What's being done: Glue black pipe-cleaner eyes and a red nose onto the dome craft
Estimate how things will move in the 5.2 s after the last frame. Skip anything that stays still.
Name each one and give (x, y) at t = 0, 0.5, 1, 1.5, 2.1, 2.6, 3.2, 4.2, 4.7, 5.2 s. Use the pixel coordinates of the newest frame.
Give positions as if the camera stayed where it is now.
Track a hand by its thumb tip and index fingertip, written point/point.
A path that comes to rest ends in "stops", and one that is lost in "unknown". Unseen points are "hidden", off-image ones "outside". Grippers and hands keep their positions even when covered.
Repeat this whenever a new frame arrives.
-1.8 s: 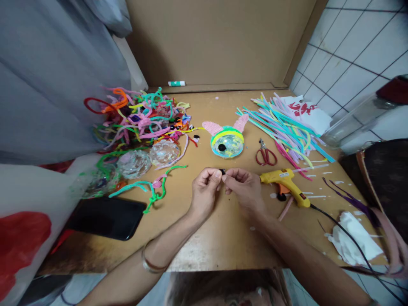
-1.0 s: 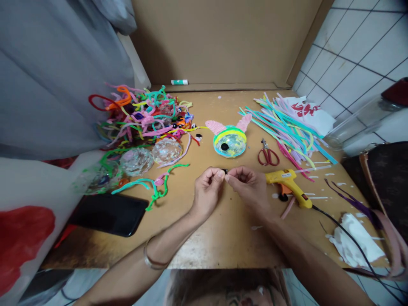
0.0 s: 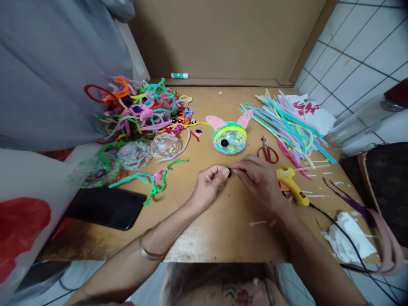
right hand: (236, 168)/(231, 172) (236, 170)/(234, 175) (239, 170)/(238, 176) (238, 167)/(234, 170) (237, 169)/(235, 175) (236, 170)/(234, 175) (235, 174)/(230, 173) (230, 174)/(231, 174) stops

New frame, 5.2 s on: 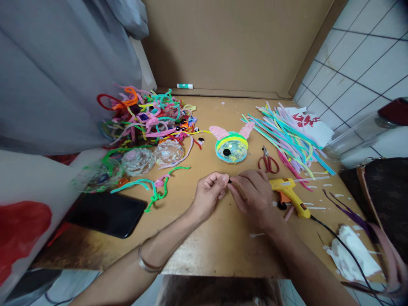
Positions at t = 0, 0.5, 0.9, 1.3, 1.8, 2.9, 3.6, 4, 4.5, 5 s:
right hand: (232, 185)/(230, 185) (231, 185)/(230, 188) (231, 185)/(230, 189) (232, 184)/(240, 193) (240, 179)/(234, 184) (232, 182)/(228, 183) (234, 180)/(230, 180) (232, 182)/(230, 184) stops

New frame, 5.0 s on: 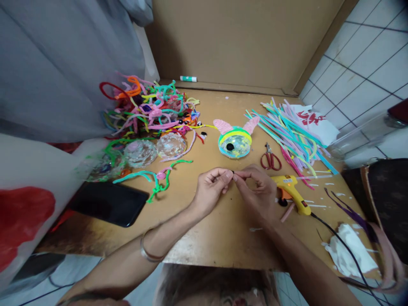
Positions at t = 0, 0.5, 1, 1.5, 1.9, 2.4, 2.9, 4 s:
right hand: (237, 175)/(234, 180) (241, 174)/(235, 166) (238, 179)/(233, 184) (237, 172)/(242, 186) (236, 174)/(237, 189) (233, 175)/(234, 189) (233, 178)/(228, 171) (232, 180)/(236, 174)

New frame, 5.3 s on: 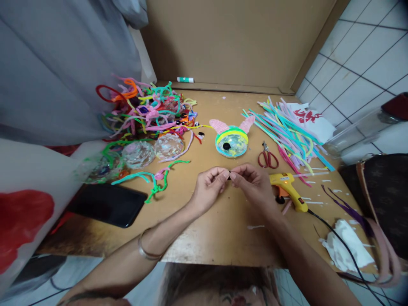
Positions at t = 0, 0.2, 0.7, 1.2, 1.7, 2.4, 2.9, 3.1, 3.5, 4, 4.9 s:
left hand: (230, 173)/(228, 182) (225, 170)/(227, 181) (231, 175)/(229, 179) (230, 173)/(228, 178) (233, 174)/(231, 176) (231, 173)/(228, 177) (230, 172)/(226, 178) (231, 175)/(227, 179) (232, 175)/(228, 178) (230, 174)/(228, 177) (231, 172)/(228, 173)

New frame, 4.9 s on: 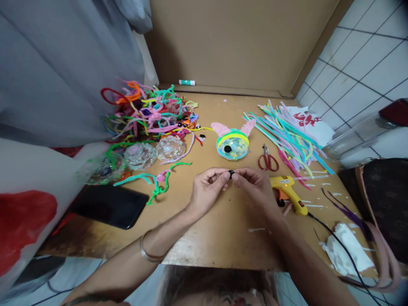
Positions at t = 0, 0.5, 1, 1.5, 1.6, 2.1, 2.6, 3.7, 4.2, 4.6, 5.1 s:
left hand: (232, 175)/(230, 176) (233, 176)/(229, 178) (229, 175)/(229, 178) (230, 175)/(228, 178) (229, 173)/(228, 178) (232, 176)/(230, 179) (230, 175)/(229, 181) (232, 174)/(228, 177) (233, 175)/(232, 176) (237, 183)/(237, 173) (231, 175)/(229, 175)
right hand: (232, 177)/(233, 180) (234, 177)/(236, 181) (234, 178)/(234, 183) (234, 178)/(233, 183) (233, 178)/(232, 183) (234, 178)/(232, 183) (231, 178)/(233, 187) (235, 176)/(234, 182) (237, 174)/(237, 180) stops

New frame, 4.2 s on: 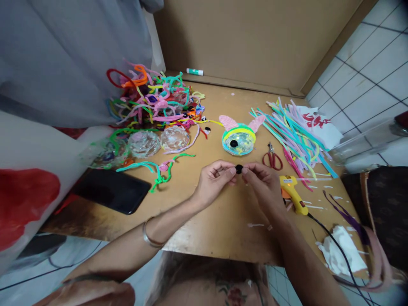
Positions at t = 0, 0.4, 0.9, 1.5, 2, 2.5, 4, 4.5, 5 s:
left hand: (238, 170)/(236, 171) (241, 178)/(241, 168) (236, 169)/(233, 170) (234, 171)/(233, 175) (236, 174)/(233, 173) (223, 166)/(223, 178) (237, 170)/(233, 175) (237, 172)/(233, 174) (234, 170)/(230, 172)

